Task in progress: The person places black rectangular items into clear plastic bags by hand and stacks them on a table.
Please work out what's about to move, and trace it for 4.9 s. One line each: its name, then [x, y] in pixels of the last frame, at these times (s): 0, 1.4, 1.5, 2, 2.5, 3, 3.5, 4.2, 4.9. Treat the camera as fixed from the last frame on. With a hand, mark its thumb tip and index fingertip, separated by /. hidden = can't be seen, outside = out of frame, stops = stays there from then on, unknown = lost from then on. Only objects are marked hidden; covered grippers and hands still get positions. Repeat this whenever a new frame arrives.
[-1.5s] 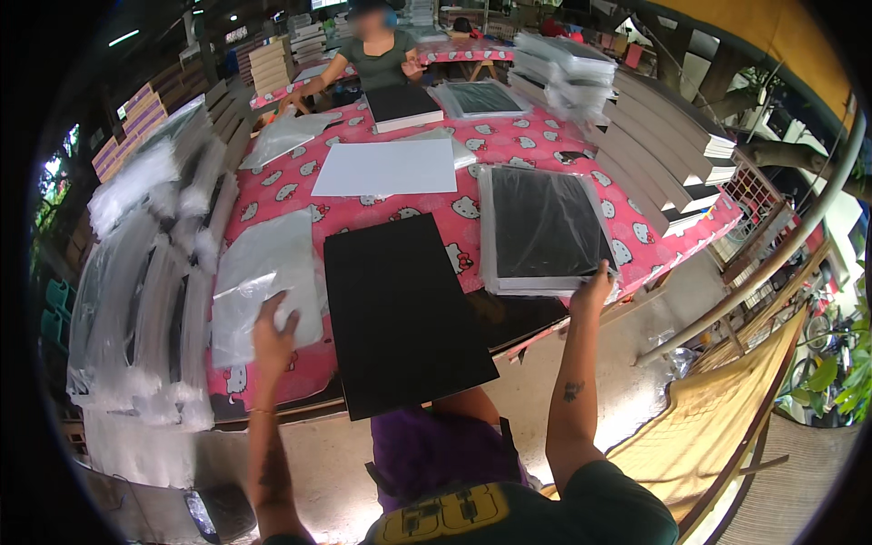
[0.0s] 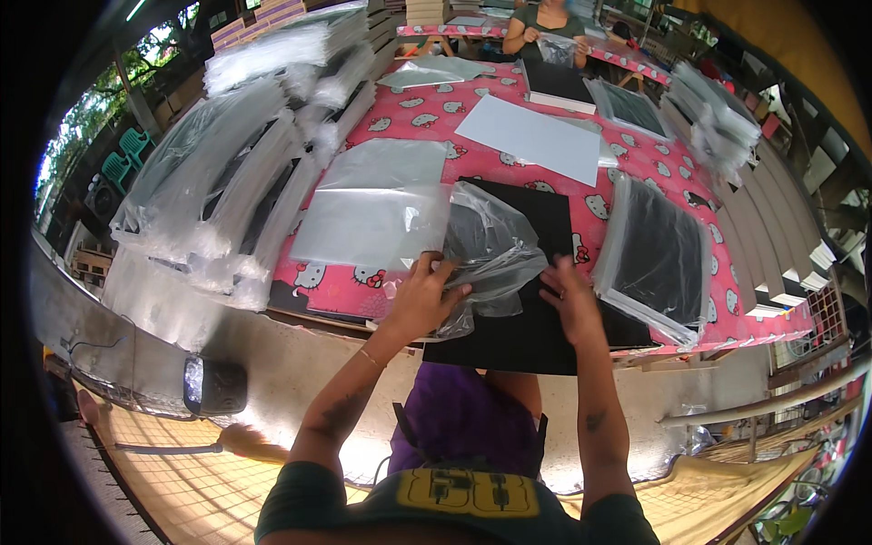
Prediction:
black and white board: [511, 279] [511, 279] [511, 279] [511, 279] [511, 279] [511, 279] [511, 279] [513, 271] [531, 162]
clear plastic bag: [488, 256] [528, 278] [510, 287] [546, 258] [561, 354] [498, 344] [493, 385] [500, 386] [548, 131]
left hand: [467, 287]/[458, 264] [468, 262]/[463, 262] [411, 255]/[406, 249] [460, 265]/[469, 249] [462, 378]/[458, 349] [431, 304]/[449, 313] [396, 389]/[422, 374] [418, 372]/[422, 348] [375, 129]/[398, 106]
right hand: [554, 266]/[546, 259] [548, 305]/[547, 282] [582, 311]/[580, 283] [613, 281]/[619, 276] [643, 354]/[601, 349] [619, 349]/[573, 349] [615, 408]/[591, 396] [578, 390]/[581, 363] [690, 184]/[674, 158]

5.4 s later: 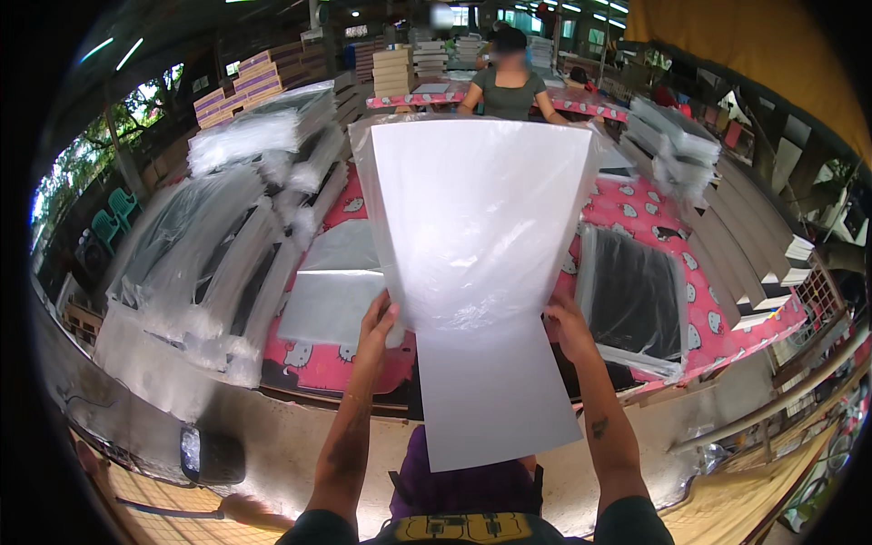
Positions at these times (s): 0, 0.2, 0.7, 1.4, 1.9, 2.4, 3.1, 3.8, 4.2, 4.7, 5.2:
black and white board: [480, 232] [511, 212] [639, 283] [623, 301] stops
black and white board: [493, 384] [493, 384] [496, 331] [463, 327] [463, 327] [463, 327] [463, 327] [463, 327] [463, 327] [463, 327] [477, 335]
clear plastic bag: [480, 225] [511, 212] [639, 283] [623, 301] stops
clear plastic bag: [335, 283] [335, 283] [335, 283] [349, 288] [318, 325] [399, 355] [430, 367] [349, 442] [353, 412] [427, 417] [465, 421]
left hand: [400, 304]/[402, 298] [436, 278]/[437, 275] [489, 345]/[488, 308] [357, 310]/[356, 309] [417, 309]/[413, 305] [461, 322]/[456, 318] [425, 317]/[427, 309] [439, 366]/[452, 365] [425, 378]/[415, 375] [407, 415]/[427, 409] [395, 422]/[395, 399]
right hand: [552, 299]/[547, 297] [572, 282]/[567, 277] [680, 307]/[682, 306] [473, 341]/[466, 327] [454, 313]/[448, 310] [515, 334]/[510, 321] [505, 342]/[518, 317] [496, 411]/[492, 403] [586, 352]/[573, 334] [600, 388]/[573, 387] [546, 437]/[552, 413]

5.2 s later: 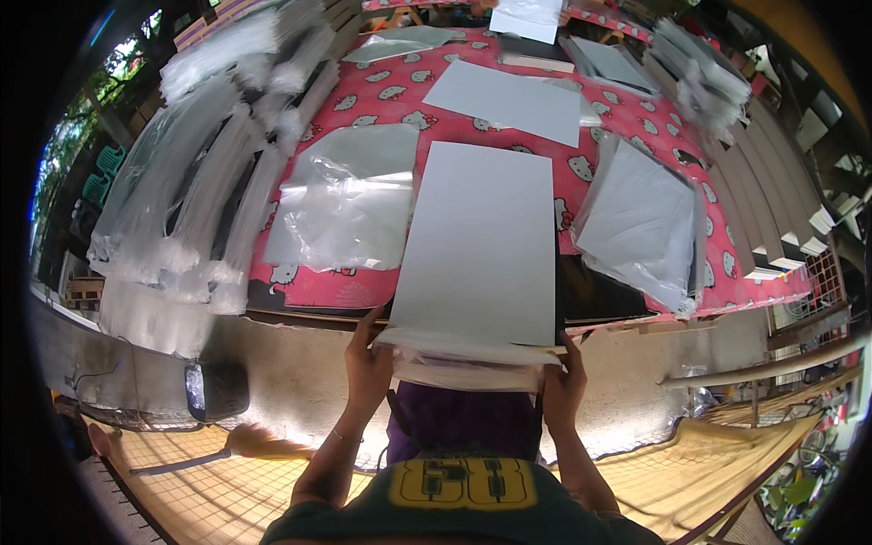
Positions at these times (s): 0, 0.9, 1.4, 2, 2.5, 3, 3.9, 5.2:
black and white board: [481, 243] [499, 118] [498, 116] [659, 190] [658, 222] [667, 222] [657, 216] [656, 219]
clear plastic bag: [467, 361] [502, 75] [499, 116] [659, 190] [656, 224] [664, 225] [656, 219] [656, 219]
clear plastic bag: [341, 207] [341, 207] [341, 207] [341, 207] [341, 207] [341, 207] [341, 207] [459, 236]
left hand: [388, 344]/[387, 316] [366, 111]/[382, 101] [415, 175]/[417, 174] [587, 193]/[592, 197] [585, 242]/[582, 216] [598, 269]/[604, 240] [603, 261]/[604, 252] [438, 211]/[427, 231]
right hand: [552, 363]/[560, 337] [633, 147]/[618, 132] [563, 208]/[565, 200] [695, 247]/[691, 245] [667, 303]/[680, 298] [678, 303]/[691, 302] [688, 304]/[697, 304] [490, 230]/[481, 221]

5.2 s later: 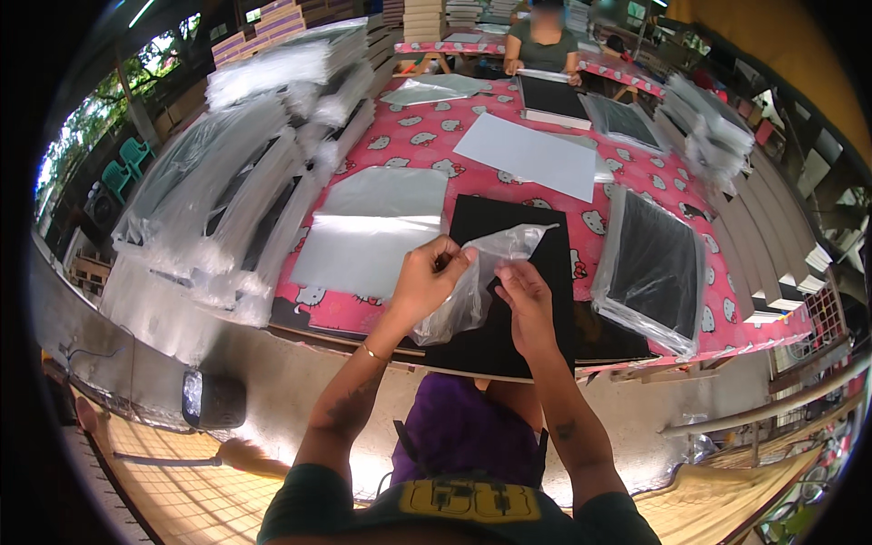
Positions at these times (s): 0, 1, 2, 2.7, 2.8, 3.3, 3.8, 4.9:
black and white board: [504, 283] [504, 283] [504, 283] [504, 283] [504, 283] [510, 290] [508, 312] [595, 187]
clear plastic bag: [477, 279] [466, 316] [542, 371] [535, 364] [512, 369] [483, 400] [497, 403] [595, 187]
left hand: [469, 252]/[457, 269] [415, 283]/[407, 228] [459, 386]/[468, 363] [440, 338]/[455, 343] [441, 367]/[449, 358] [414, 381]/[422, 363] [413, 387]/[418, 365] [525, 231]/[521, 231]
right hand: [513, 272]/[504, 264] [547, 316]/[547, 309] [623, 356]/[592, 350] [600, 372]/[584, 367] [586, 377]/[573, 374] [567, 410]/[568, 380] [593, 403]/[594, 389] [638, 265]/[632, 266]

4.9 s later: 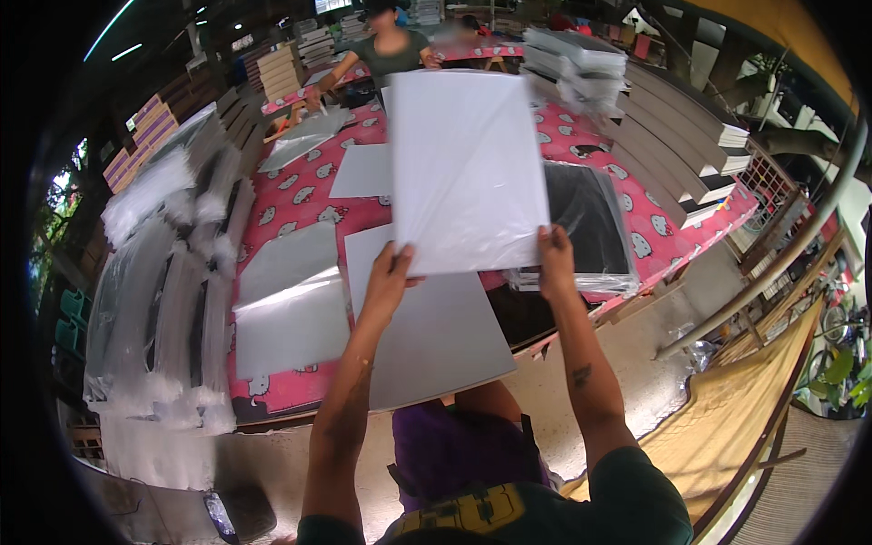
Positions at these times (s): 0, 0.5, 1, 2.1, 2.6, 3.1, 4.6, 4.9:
black and white board: [466, 174] [565, 217] stops
clear plastic bag: [466, 174] [565, 217] stops
clear plastic bag: [290, 300] [290, 300] [284, 314] [480, 284] [397, 340] [404, 358] [413, 383] [404, 395]
left hand: [407, 250]/[408, 250] [517, 260]/[517, 260] [296, 337]/[294, 336] [313, 344]/[309, 336] [353, 317]/[354, 324] [350, 375]/[357, 366] [337, 373]/[358, 361] [351, 406]/[369, 383]
right hand: [538, 230]/[533, 232] [629, 252]/[639, 246] [547, 252]/[543, 241] [513, 249]/[506, 262] [433, 350]/[438, 340] [460, 357]/[447, 346] [527, 370]/[504, 372] [542, 347]/[514, 347]

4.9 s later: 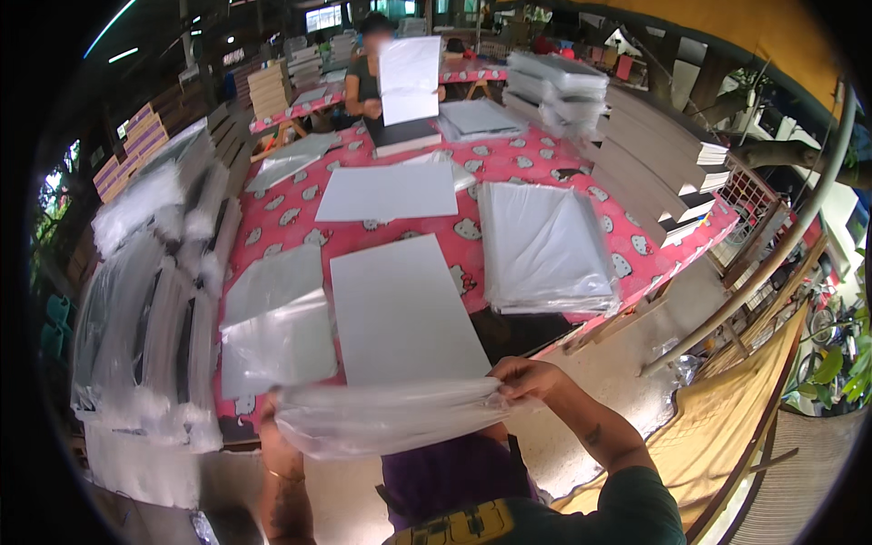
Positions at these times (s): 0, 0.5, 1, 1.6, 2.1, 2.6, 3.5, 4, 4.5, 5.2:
black and white board: [403, 320] [407, 329] [408, 322] [418, 355] [375, 202] [396, 258] [521, 193] [531, 243] stops
clear plastic bag: [388, 416] [433, 425] [431, 425] [412, 401] [362, 205] [388, 264] [521, 196] [531, 243] stops
clear plastic bag: [277, 324] [277, 324] [277, 324] [277, 324] [277, 324] [277, 324] [277, 324] [277, 324] [277, 324] [385, 372]
left hand: [337, 426]/[354, 404] [360, 436]/[357, 415] [361, 432]/[355, 411] [265, 417]/[277, 384] [291, 321]/[293, 311] [316, 341]/[317, 331] [469, 266]/[473, 265] [433, 336]/[434, 313] [276, 380]/[268, 368] [351, 370]/[348, 372]
right hand: [522, 367]/[495, 368] [505, 406]/[498, 387] [504, 398]/[501, 371] [569, 337]/[538, 291] [457, 262]/[451, 262] [453, 282]/[449, 276] [602, 256]/[597, 246] [467, 434]/[462, 423] [495, 407]/[494, 396] [406, 364]/[401, 344]

